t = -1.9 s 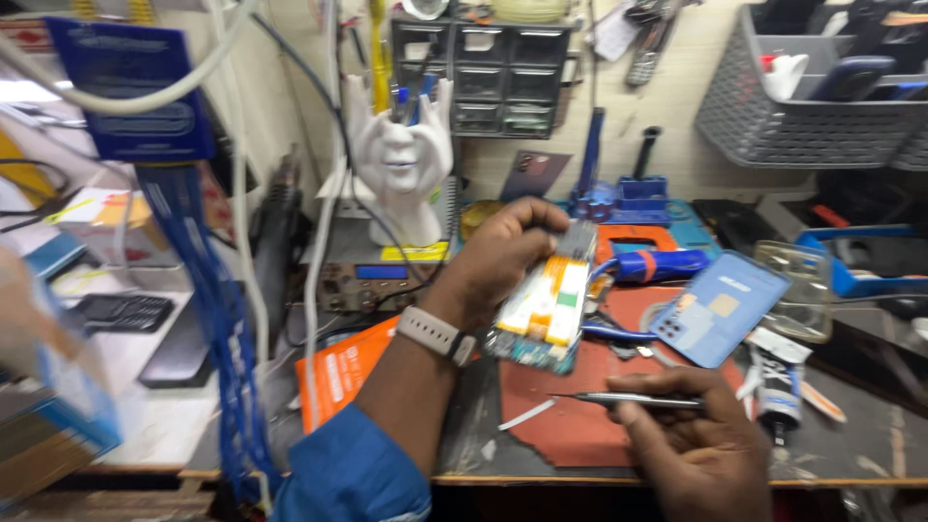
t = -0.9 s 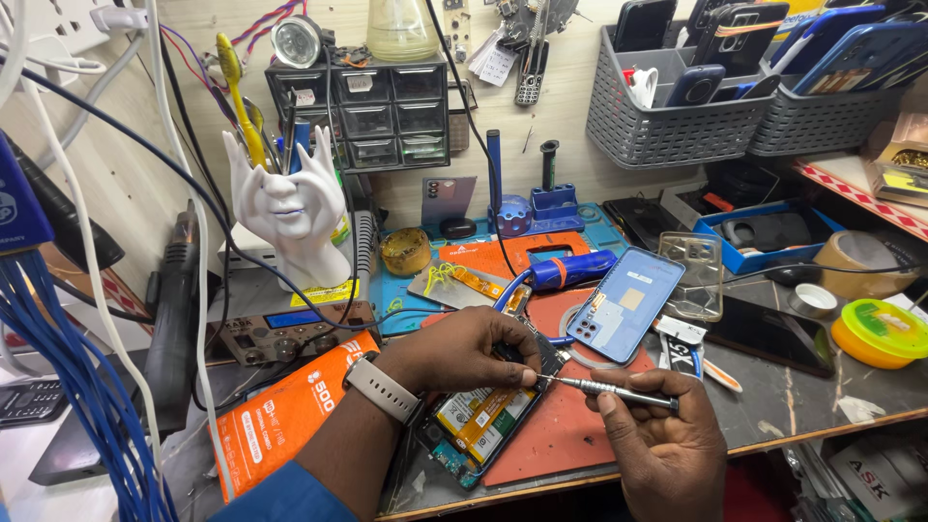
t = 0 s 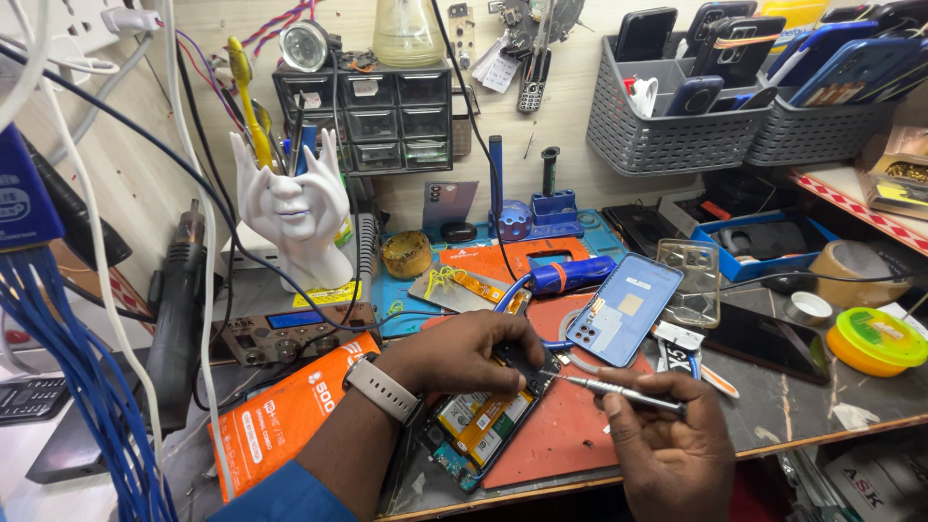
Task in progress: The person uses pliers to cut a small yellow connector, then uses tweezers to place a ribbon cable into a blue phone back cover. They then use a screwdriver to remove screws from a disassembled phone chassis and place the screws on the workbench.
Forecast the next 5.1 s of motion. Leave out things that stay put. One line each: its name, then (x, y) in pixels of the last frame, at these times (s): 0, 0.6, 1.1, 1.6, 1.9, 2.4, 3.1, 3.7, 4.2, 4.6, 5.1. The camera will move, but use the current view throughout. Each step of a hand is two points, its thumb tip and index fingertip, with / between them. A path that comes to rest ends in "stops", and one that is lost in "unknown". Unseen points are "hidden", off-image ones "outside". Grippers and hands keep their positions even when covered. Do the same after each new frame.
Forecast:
opened phone chassis with battery: (486, 416) (490, 411) (488, 412) (487, 416) (484, 416) (481, 413) (449, 281) (459, 315) (486, 404) stops
precision screwdriver: (616, 391) (569, 343) (558, 343) (537, 341) (532, 339) (524, 339) (471, 408) (566, 398) (606, 376) stops
left hand: (521, 387)/(534, 362) (517, 383)/(536, 334) (516, 383)/(533, 333) (515, 380)/(535, 331) (513, 378)/(533, 321) (511, 377)/(528, 326) (438, 243)/(449, 217) (461, 270)/(471, 258) (522, 379)/(528, 365) (527, 380)/(530, 370) (527, 381)/(530, 373)
right hand: (615, 396)/(640, 376) (557, 358)/(575, 319) (549, 356)/(567, 323) (524, 359)/(529, 309) (523, 353)/(524, 311) (518, 346)/(529, 319) (473, 419)/(481, 397) (567, 404)/(578, 384) (608, 383)/(626, 369) (606, 388)/(624, 373) (604, 391)/(623, 376)

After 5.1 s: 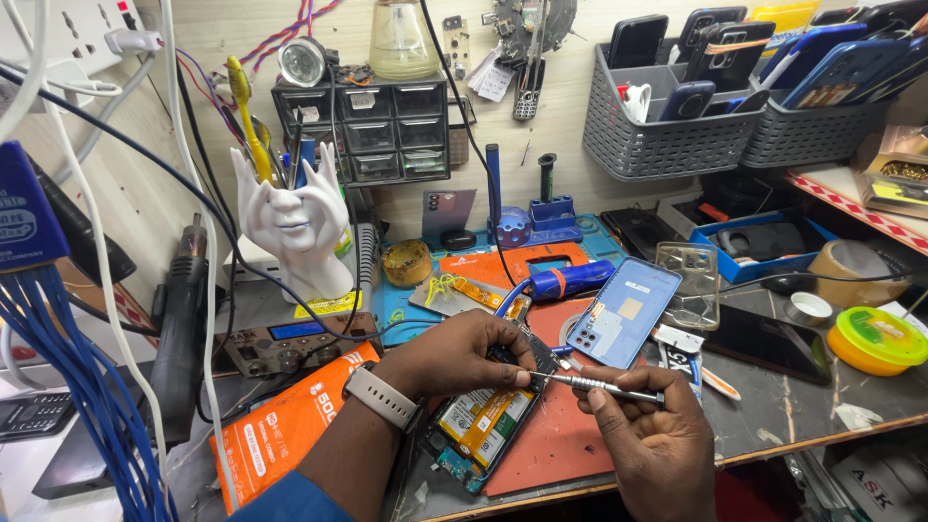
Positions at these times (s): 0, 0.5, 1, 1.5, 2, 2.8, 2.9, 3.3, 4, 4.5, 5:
opened phone chassis with battery: (484, 416) (486, 413) (492, 411) (491, 412) (491, 412) (490, 405) (490, 398) (433, 286) (461, 304) (463, 301) (470, 299)
precision screwdriver: (600, 386) (608, 378) (577, 323) (566, 315) (561, 308) (542, 302) (541, 301) (631, 280) (543, 359) (552, 370) (638, 362)
blue-handled cutting pliers: (516, 307) (516, 307) (516, 307) (516, 307) (516, 307) (516, 307) (516, 307) (516, 307) (516, 307) (524, 354) (509, 375)
left hand: (524, 388)/(527, 379) (526, 383)/(536, 343) (519, 372)/(529, 331) (516, 370)/(528, 329) (517, 373)/(527, 334) (510, 360)/(517, 322) (518, 360)/(531, 318) (424, 243)/(434, 226) (442, 266)/(445, 267) (444, 274)/(439, 263) (449, 266)/(443, 254)
right hand: (600, 396)/(619, 380) (606, 385)/(629, 364) (572, 332)/(588, 300) (550, 326)/(571, 297) (548, 322)/(563, 293) (538, 309)/(548, 279) (540, 299)/(549, 262) (624, 307)/(630, 301) (529, 381)/(553, 372) (558, 378)/(569, 377) (613, 383)/(608, 382)

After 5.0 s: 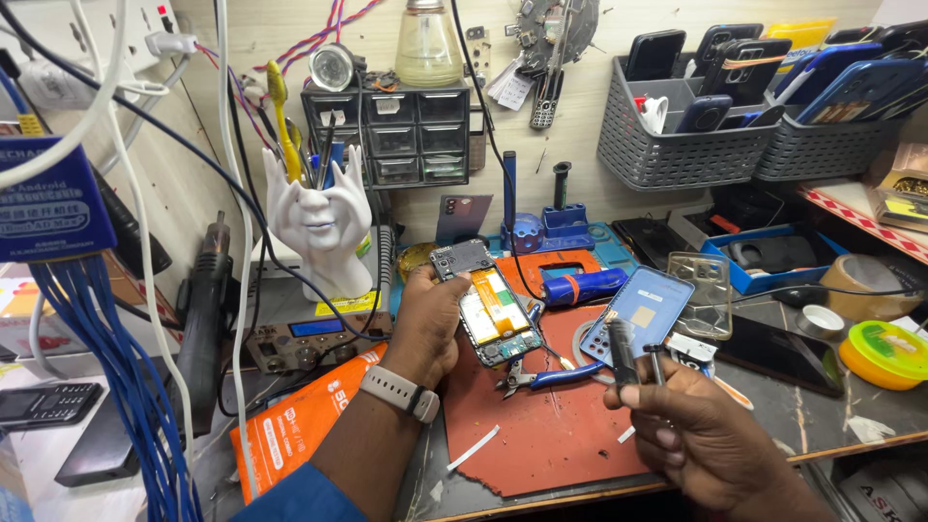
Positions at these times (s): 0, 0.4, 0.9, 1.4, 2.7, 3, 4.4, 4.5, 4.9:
opened phone chassis with battery: (489, 304) (496, 300) (495, 303) (496, 301) hidden hidden (462, 237) stops
precision screwdriver: (657, 371) (632, 350) (590, 338) (581, 336) hidden hidden (458, 387) (456, 384) (510, 339)
small black speaker cover: (622, 352) (598, 327) (547, 332) (532, 348) hidden hidden (491, 271) stops
left hand: (470, 271)/(463, 259) (477, 271)/(466, 256) (480, 270)/(465, 257) (479, 270)/(466, 253) (246, 364)/(221, 303) (337, 348)/(315, 274) (465, 277)/(477, 243) (464, 278)/(476, 245) (461, 281)/(470, 251)
right hand: (633, 391)/(627, 390) (598, 353)/(591, 351) (540, 346)/(551, 308) (528, 341)/(544, 327) unknown

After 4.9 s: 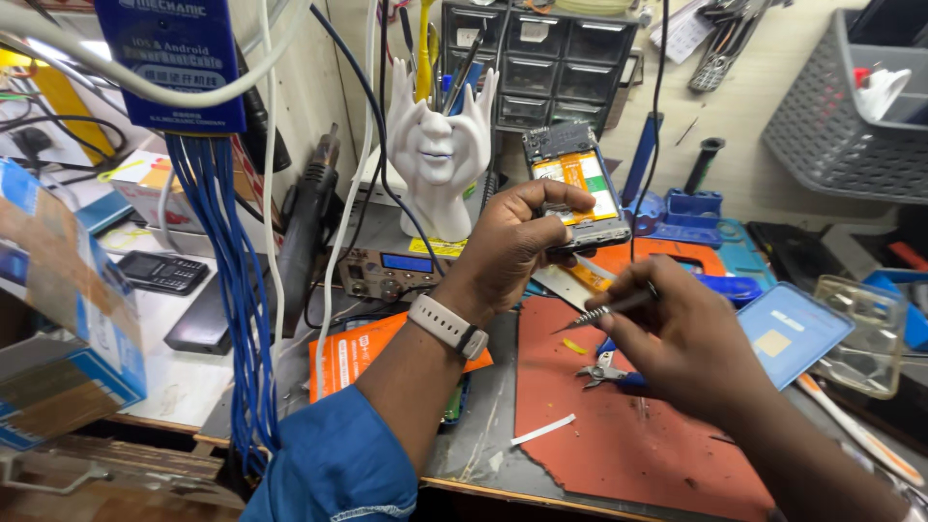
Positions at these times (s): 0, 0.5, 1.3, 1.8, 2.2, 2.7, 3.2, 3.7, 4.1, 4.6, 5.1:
opened phone chassis with battery: (576, 186) (581, 195) (652, 294) (651, 292) (651, 294) (650, 293) (653, 294) (640, 265) (637, 248) (635, 246) (631, 231)
precision screwdriver: (609, 307) (544, 355) (758, 402) (732, 392) (730, 392) (729, 394) (707, 377) (723, 316) (716, 310) (721, 311) (746, 350)
small black speaker cover: (597, 233) (600, 242) (649, 361) (651, 358) (650, 360) (649, 360) (653, 362) (650, 325) (648, 312) (645, 310) (638, 281)
left hand: (567, 231)/(585, 201) (570, 243)/(594, 216) (637, 355)/(645, 338) (641, 355)/(648, 336) (639, 355)/(647, 338) (640, 356)/(646, 338) (639, 357)/(647, 341) (638, 321)/(650, 297) (638, 316)/(653, 282) (632, 315)/(647, 282) (608, 268)/(631, 244)
right hand: (598, 315)/(607, 289) (537, 363)/(548, 350) (770, 412)/(792, 397) (732, 403)/(749, 386) (732, 402)/(749, 387) (729, 405)/(750, 391) (696, 395)/(716, 357) (695, 329)/(730, 264) (697, 321)/(714, 275) (697, 325)/(728, 283) (738, 342)/(733, 287)

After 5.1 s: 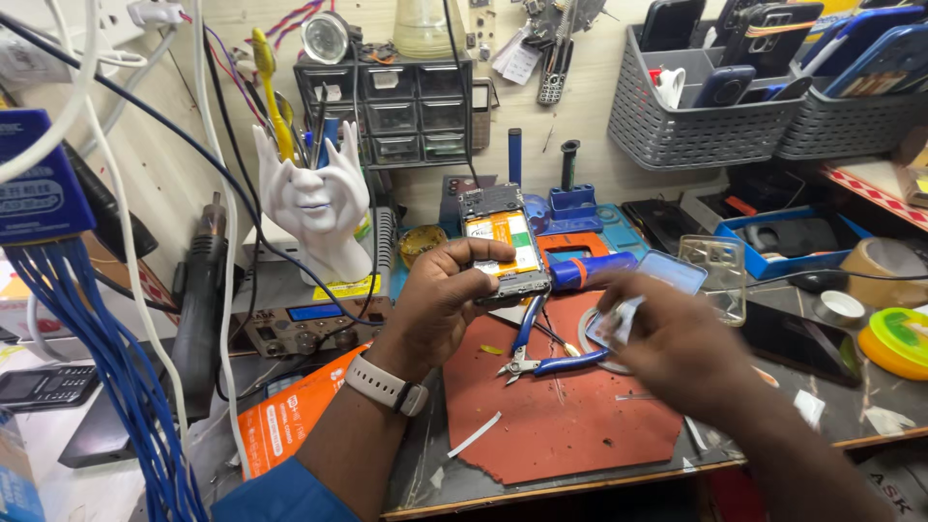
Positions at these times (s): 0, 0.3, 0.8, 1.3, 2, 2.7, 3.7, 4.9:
opened phone chassis with battery: (503, 242) (497, 239) (493, 241) (487, 236) (486, 241) (490, 242) (506, 251) (533, 291)
precision screwdriver: (615, 322) (576, 351) hidden hidden (654, 316) (644, 337) (579, 401) (606, 357)
blue-handled cutting pliers: (532, 352) (537, 331) (556, 284) (533, 241) (601, 249) stops
blue phone back cover: (660, 284) (660, 284) (660, 284) (660, 284) (648, 315) (589, 336) (526, 348) (526, 348)
small black speaker cover: (519, 284) (509, 277) (494, 270) (489, 266) (486, 268) (489, 272) (527, 300) (548, 345)
left hand: (491, 279)/(507, 254) (484, 269)/(500, 247) (462, 251)/(483, 240) (461, 249)/(483, 238) (462, 251)/(483, 241) (462, 254)/(483, 243) (510, 301)/(519, 273) (530, 351)/(550, 317)
right hand: (607, 316)/(594, 271) (598, 356)/(580, 336) (536, 303)/(555, 271) (545, 263)/(541, 249) (659, 361)/(633, 319) (642, 369)/(637, 345) (583, 407)/(596, 370) (611, 364)/(627, 346)

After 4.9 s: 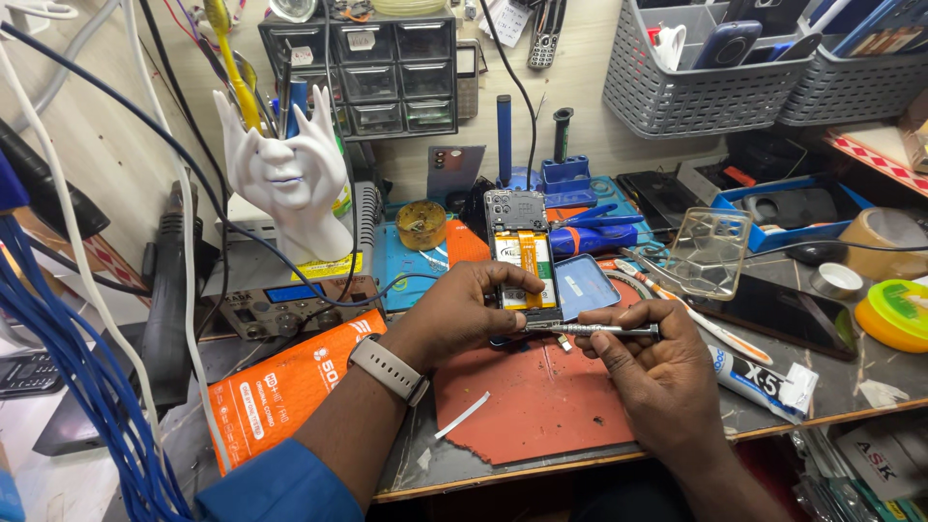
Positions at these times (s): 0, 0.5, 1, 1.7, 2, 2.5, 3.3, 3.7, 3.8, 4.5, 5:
opened phone chassis with battery: (523, 264) (521, 265) (520, 262) (488, 231) (482, 223) (483, 225) (479, 216) (501, 235) (511, 240) (528, 261) (526, 259)
precision screwdriver: (597, 331) (595, 332) (582, 332) (542, 274) (538, 272) (539, 273) (469, 337) (596, 328) (606, 325) (592, 323) (591, 324)
small black speaker cover: (538, 319) (538, 320) (536, 317) (511, 283) (506, 277) (507, 278) (507, 262) (524, 291) (531, 298) (544, 315) (543, 313)
left hand: (520, 325)/(541, 291) (521, 324)/(540, 291) (516, 324)/(537, 290) (492, 284)/(513, 250) (486, 281)/(509, 248) (489, 286)/(509, 248) (477, 272)/(499, 234) (494, 298)/(521, 262) (500, 304)/(533, 269) (519, 320)/(552, 282) (518, 318)/(549, 282)
right hand: (602, 338)/(619, 319) (600, 342)/(617, 322) (575, 341)/(594, 324) (530, 291)/(550, 250) (523, 283)/(537, 243) (528, 279)/(544, 243) (467, 344)/(473, 326) (594, 331)/(610, 312) (612, 326)/(628, 311) (590, 327)/(605, 313) (585, 329)/(602, 313)

